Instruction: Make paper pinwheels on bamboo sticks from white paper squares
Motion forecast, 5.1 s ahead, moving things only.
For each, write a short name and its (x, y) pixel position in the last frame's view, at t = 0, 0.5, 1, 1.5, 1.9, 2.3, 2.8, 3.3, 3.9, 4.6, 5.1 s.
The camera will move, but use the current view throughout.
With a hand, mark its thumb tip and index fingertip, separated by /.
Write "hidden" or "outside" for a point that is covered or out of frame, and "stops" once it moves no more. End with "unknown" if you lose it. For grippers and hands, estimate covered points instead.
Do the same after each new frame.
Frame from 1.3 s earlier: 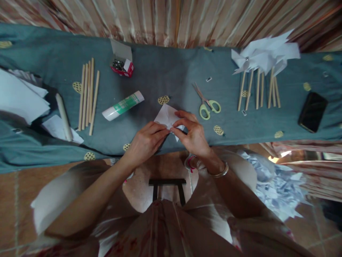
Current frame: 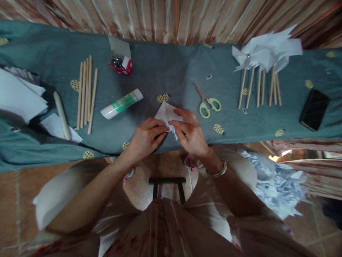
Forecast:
left hand: (166, 133)/(170, 131) (166, 133)/(170, 131) (168, 133)/(170, 131) (151, 124)/(156, 124) (164, 137)/(164, 131) (165, 136)/(164, 135) (166, 142)/(168, 139) (166, 141)/(170, 136) stops
right hand: (176, 126)/(167, 125) (172, 129)/(163, 126) (182, 122)/(172, 110) (180, 126)/(171, 122) (179, 127)/(169, 124) (180, 131)/(169, 126) (174, 138)/(173, 139) (173, 133)/(172, 136) (173, 133)/(173, 136) (176, 131)/(167, 130) (176, 134)/(165, 131)

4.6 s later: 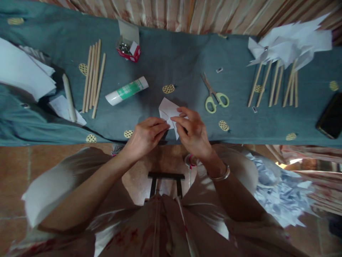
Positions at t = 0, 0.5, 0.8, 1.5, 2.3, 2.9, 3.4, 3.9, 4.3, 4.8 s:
left hand: (166, 130)/(170, 128) (166, 130)/(171, 128) (167, 131)/(170, 128) (167, 130)/(170, 127) (162, 126)/(165, 122) (166, 133)/(167, 130) (166, 133)/(170, 128) (168, 134)/(171, 131) stops
right hand: (179, 124)/(169, 121) (178, 126)/(167, 123) (177, 126)/(167, 123) (184, 121)/(173, 111) (184, 124)/(174, 117) (181, 127)/(173, 122) (174, 124)/(173, 127) (174, 125)/(172, 127) (175, 125)/(173, 125) (174, 125)/(168, 123)

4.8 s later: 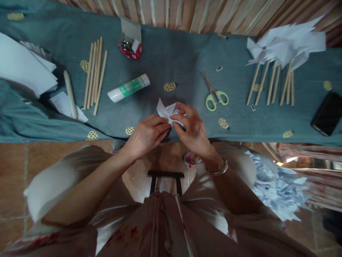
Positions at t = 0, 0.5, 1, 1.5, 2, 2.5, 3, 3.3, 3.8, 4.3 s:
right hand: (176, 122)/(169, 120) (175, 124)/(166, 119) (179, 124)/(168, 120) (182, 112)/(181, 102) (182, 117)/(182, 111) (183, 118)/(183, 116) (184, 123)/(179, 120) (178, 123)/(177, 123) (175, 119)/(174, 122) (172, 121)/(170, 119)

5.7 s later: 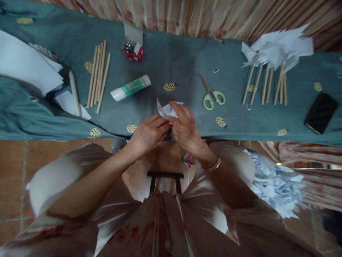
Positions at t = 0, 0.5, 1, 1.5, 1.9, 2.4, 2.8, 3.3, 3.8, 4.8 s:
white paper pinwheel: (168, 113) (168, 113) (169, 113) (168, 112) (166, 112) (166, 111) (169, 112) (168, 107) (153, 104) (117, 86)
left hand: (168, 130)/(170, 129) (169, 130)/(170, 127) (168, 129)/(172, 126) (167, 129)/(171, 127) (167, 129)/(172, 126) (167, 129)/(170, 126) (167, 129)/(171, 126) (160, 117)/(155, 100) (159, 107)/(155, 103) (117, 87)/(121, 87)
right hand: (171, 121)/(162, 121) (178, 124)/(168, 115) (176, 115)/(171, 105) (175, 120)/(167, 117) (177, 120)/(167, 114) (172, 121)/(163, 115) (177, 117)/(173, 101) (179, 109)/(179, 91) (164, 107)/(166, 89) (170, 105)/(169, 93)

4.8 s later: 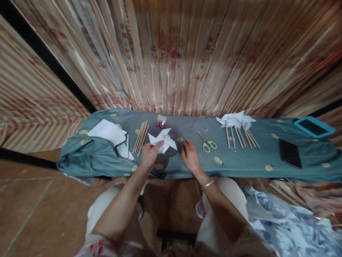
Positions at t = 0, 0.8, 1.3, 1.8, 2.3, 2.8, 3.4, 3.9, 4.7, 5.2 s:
white paper pinwheel: (163, 141) (133, 138) (139, 132) (136, 128) (135, 128) (138, 127) (138, 125) (154, 129) (165, 133) (169, 134)
small metal thumbtack: hidden hidden hidden hidden hidden hidden (159, 121) (179, 139) (183, 138) (187, 138)
left hand: (165, 141)/(162, 141) (137, 138)/(135, 139) (141, 135)/(139, 133) (139, 129)/(136, 129) (138, 128)/(136, 129) (140, 128)/(138, 129) (143, 126)/(140, 127) (157, 131)/(155, 130) (168, 135)/(165, 134) (172, 135)/(169, 134)
right hand: (184, 150)/(182, 142) (182, 149)/(180, 142) (182, 150)/(180, 142) (167, 126)/(164, 124) (159, 124)/(158, 125) (159, 122)/(158, 123) (160, 122)/(159, 124) (179, 143)/(178, 145) (181, 149)/(178, 151) (187, 140)/(185, 141)

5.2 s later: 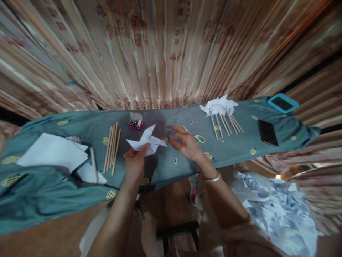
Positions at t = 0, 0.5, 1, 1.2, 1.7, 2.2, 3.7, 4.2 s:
small metal thumbtack: (170, 140) (157, 148) stops
left hand: (151, 144)/(147, 142) (155, 146)/(152, 144) stops
right hand: (171, 143)/(169, 144) (158, 150)/(158, 151) (157, 150)/(157, 150) stops

